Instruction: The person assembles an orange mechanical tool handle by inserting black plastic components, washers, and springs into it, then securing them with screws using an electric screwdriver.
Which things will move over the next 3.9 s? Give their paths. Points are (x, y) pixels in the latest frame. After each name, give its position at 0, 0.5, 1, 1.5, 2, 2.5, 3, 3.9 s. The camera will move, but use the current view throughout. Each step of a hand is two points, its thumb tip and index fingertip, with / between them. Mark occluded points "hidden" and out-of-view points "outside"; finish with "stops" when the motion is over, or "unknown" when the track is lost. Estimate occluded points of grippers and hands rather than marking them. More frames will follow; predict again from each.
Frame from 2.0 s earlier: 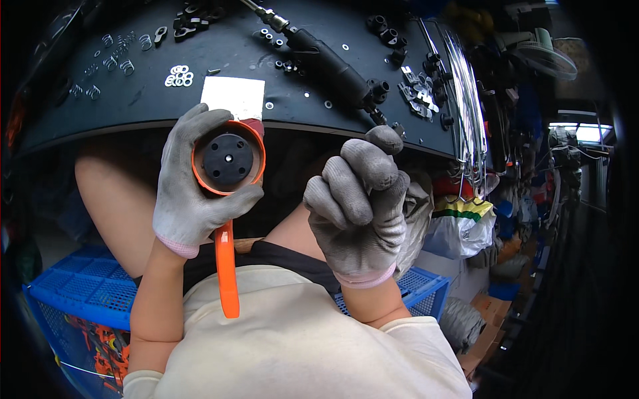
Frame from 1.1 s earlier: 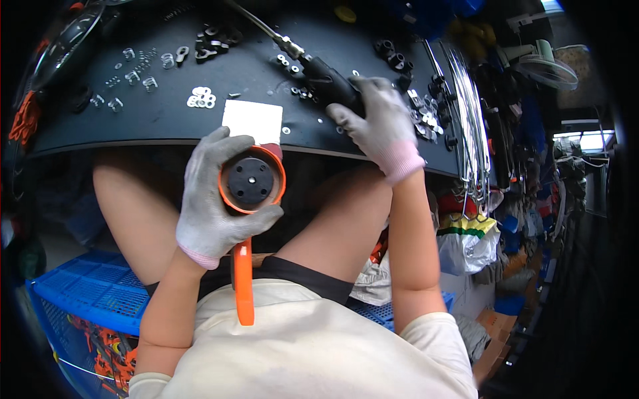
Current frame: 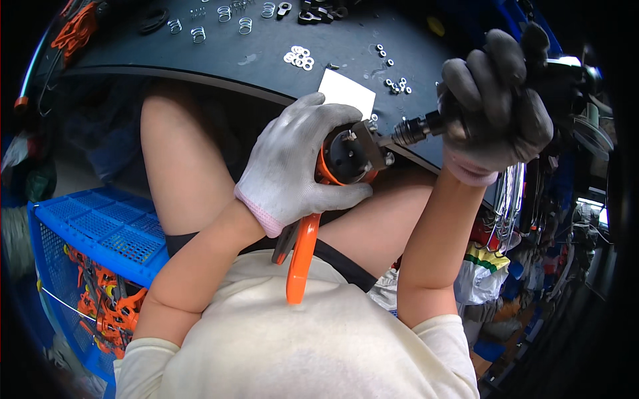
orange caulking gun handle with black insert: (334, 175) (338, 139) (347, 144) (347, 144) (337, 159) (338, 160) (342, 159) (361, 212)
black powered screwdriver: (479, 112) (451, 101) (457, 104) (466, 96) (505, 112) (498, 110) (485, 104) (465, 64)
left hand: (346, 189)/(348, 118) (361, 177)/(350, 109) (278, 167)/(279, 144) (299, 156)/(297, 141) (364, 172)/(356, 112) (358, 174)/(354, 114) (356, 172)/(350, 109) (437, 158)/(434, 50)
right hand: (532, 104)/(517, 72) (516, 78)/(469, 12) (471, 89)/(475, 45) (499, 78)/(454, 10) (492, 83)/(432, 31) (504, 95)/(456, 41) (494, 58)/outside (553, 109)/(533, 135)

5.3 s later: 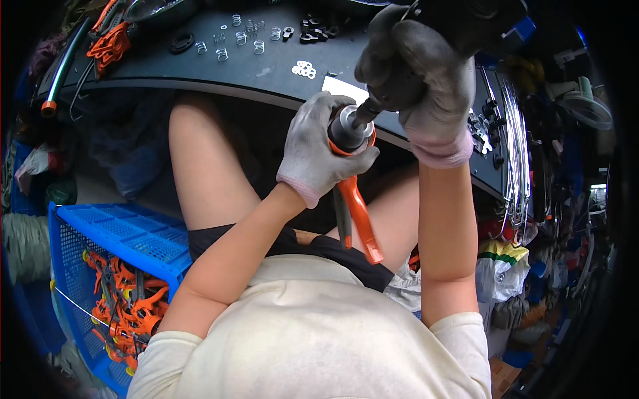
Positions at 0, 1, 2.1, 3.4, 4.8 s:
black powered screwdriver: (419, 60) (458, 73) (434, 89) stops
yellow plunger disc: hidden hidden (428, 206) (374, 178) (401, 170)
small metal washer: hidden hidden (292, 85) (284, 97) hidden
left hand: (372, 154)/(347, 108) (321, 116)/(302, 81) (287, 85)/(287, 73) (280, 108)/(285, 88) (329, 142)/(337, 131)
right hand: (408, 31)/outside (442, 73)/(453, 71) (441, 201)/(415, 187) (369, 189)/(368, 154) (424, 172)/(401, 154)

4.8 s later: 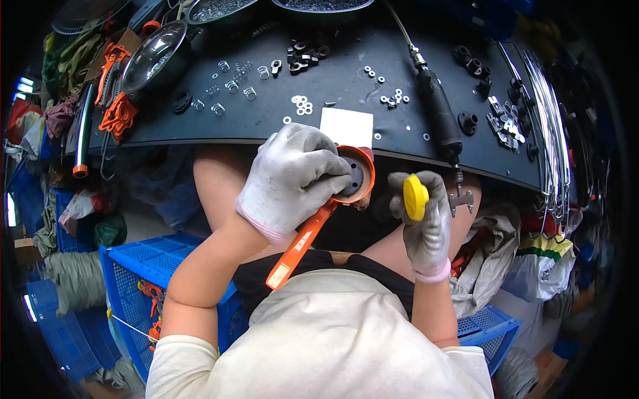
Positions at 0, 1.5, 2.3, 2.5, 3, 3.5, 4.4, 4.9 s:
orange caulking gun handle with black insert: (347, 188) (347, 188) (332, 184) (334, 185) (295, 257) (305, 252) (326, 242) outside
yellow plunger disc: (414, 198) (347, 161) (353, 163) (356, 163) (353, 162) (366, 164) (342, 163) (510, 356)
left hand: (334, 183)/(339, 171) (329, 214)/(277, 106) (377, 190)/(361, 143) (379, 193)/(364, 144) (384, 192)/(363, 137) (377, 200)/(359, 125) (355, 202)/(325, 148) (284, 193)/(304, 211)
right hand: (436, 201)/(417, 176) (334, 167)/(347, 124) (410, 103)/(412, 94) (390, 117)/(395, 102) (384, 176)/(363, 153) (365, 198)/(380, 145) (324, 160)/(341, 140) (521, 341)/(538, 330)

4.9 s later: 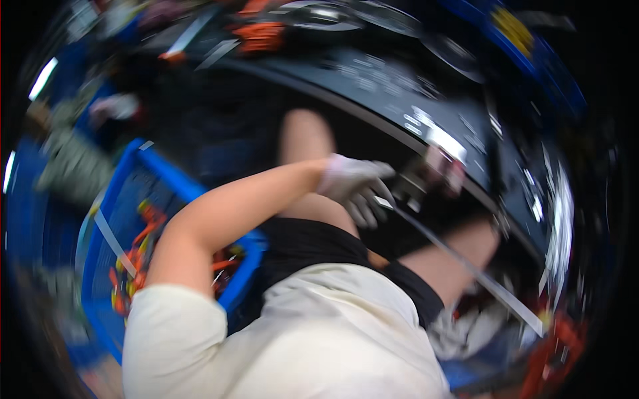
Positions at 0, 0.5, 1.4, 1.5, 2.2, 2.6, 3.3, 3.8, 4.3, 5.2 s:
orange caulking gun handle with black insert: (554, 354) (319, 141) hidden hidden hidden hidden hidden hidden hidden hidden
orange caulking gun handle with grey grip: hidden hidden (272, 33) (282, 31) (323, 41) (332, 138) (342, 146) (409, 141) (439, 157) (414, 157)
steel coil spring: (404, 93) (404, 93) (404, 93) (404, 93) (404, 93) (404, 93) (403, 93) (419, 156) (444, 184) (400, 182)
left hand: (391, 175)/(385, 202) (100, 217)/(111, 226) (286, 49)/(273, 37) (294, 44)/(279, 37) (288, 78)/(286, 84) (321, 205)/(305, 173) (335, 147)/(340, 138) (405, 168)/(406, 151) (433, 188)/(434, 167) (407, 171)/(409, 174)
right hand: (551, 311)/(566, 285) (429, 84)/(415, 39) (349, 234)/(342, 213) (386, 235)/(384, 218) (379, 208)/(375, 182) (329, 171)/(339, 161) (402, 92)/(410, 92) (415, 162)/(423, 160) (446, 185)/(447, 194) (528, 220)/(530, 206)

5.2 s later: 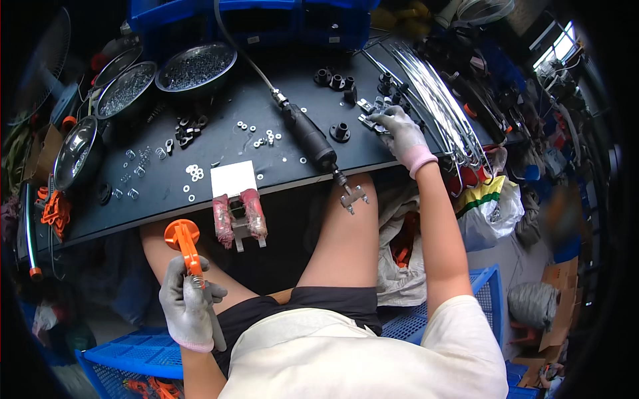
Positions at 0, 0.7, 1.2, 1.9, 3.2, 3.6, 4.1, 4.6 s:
orange caulking gun handle with grey grip: (188, 249) (192, 239) (187, 233) (184, 227) (160, 271) (167, 257) (196, 254) (173, 278)
steel coil spring: (198, 282) (203, 270) (198, 261) (197, 247) hidden hidden hidden hidden
metal release plate: hidden (356, 139) (370, 149) (213, 266) (182, 293) (188, 278) (190, 291) (191, 301)
left hand: (190, 273)/(200, 263) (194, 261)/(202, 251) (189, 256)/(197, 244) (196, 254)/(197, 240) (196, 301)/(166, 276) (200, 286)/(154, 253) (233, 287)/(180, 244) (193, 310)/(168, 273)
right hand: (384, 136)/(374, 122) (365, 143)/(375, 135) (373, 152)/(380, 148) (213, 267)/(218, 270) (216, 128)/(226, 115) (185, 183)/(185, 173) (227, 260)/(223, 250) (439, 138)/(444, 131)

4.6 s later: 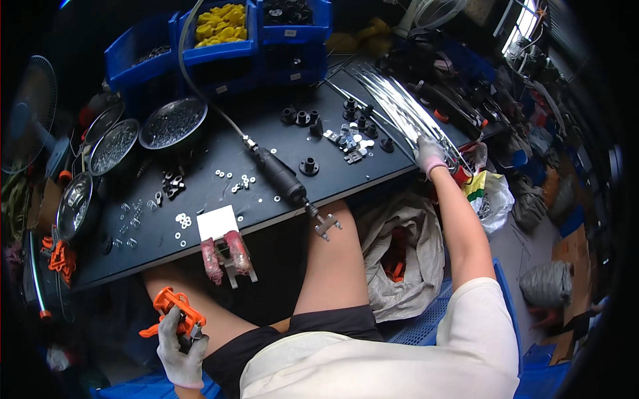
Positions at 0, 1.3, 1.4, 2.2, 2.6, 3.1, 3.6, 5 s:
orange caulking gun handle with grey grip: (178, 312) (159, 239) (158, 239) (161, 234) (150, 236) (150, 236) (160, 236) (126, 236)
metal release plate: (196, 332) (180, 254) (181, 254) (182, 248) (164, 247) (168, 246) (184, 251) (169, 271)
long hooked steel rod: hidden (277, 271) (277, 271) (252, 276) (255, 264) (258, 265) (256, 278) (197, 272)
left hand: (198, 340)/(172, 307) (189, 270)/(153, 233) (189, 270)/(152, 233) (183, 260)/(154, 228) (174, 263)/(150, 228) (179, 262)/(144, 227) (190, 265)/(154, 230) (180, 286)/(120, 239)
right hand: (416, 151)/(421, 143) (320, 283)/(271, 267) (319, 281)/(271, 265) (280, 298)/(249, 267) (297, 279)/(259, 263) (308, 287)/(273, 271) (276, 291)/(251, 273) (194, 263)/(181, 254)

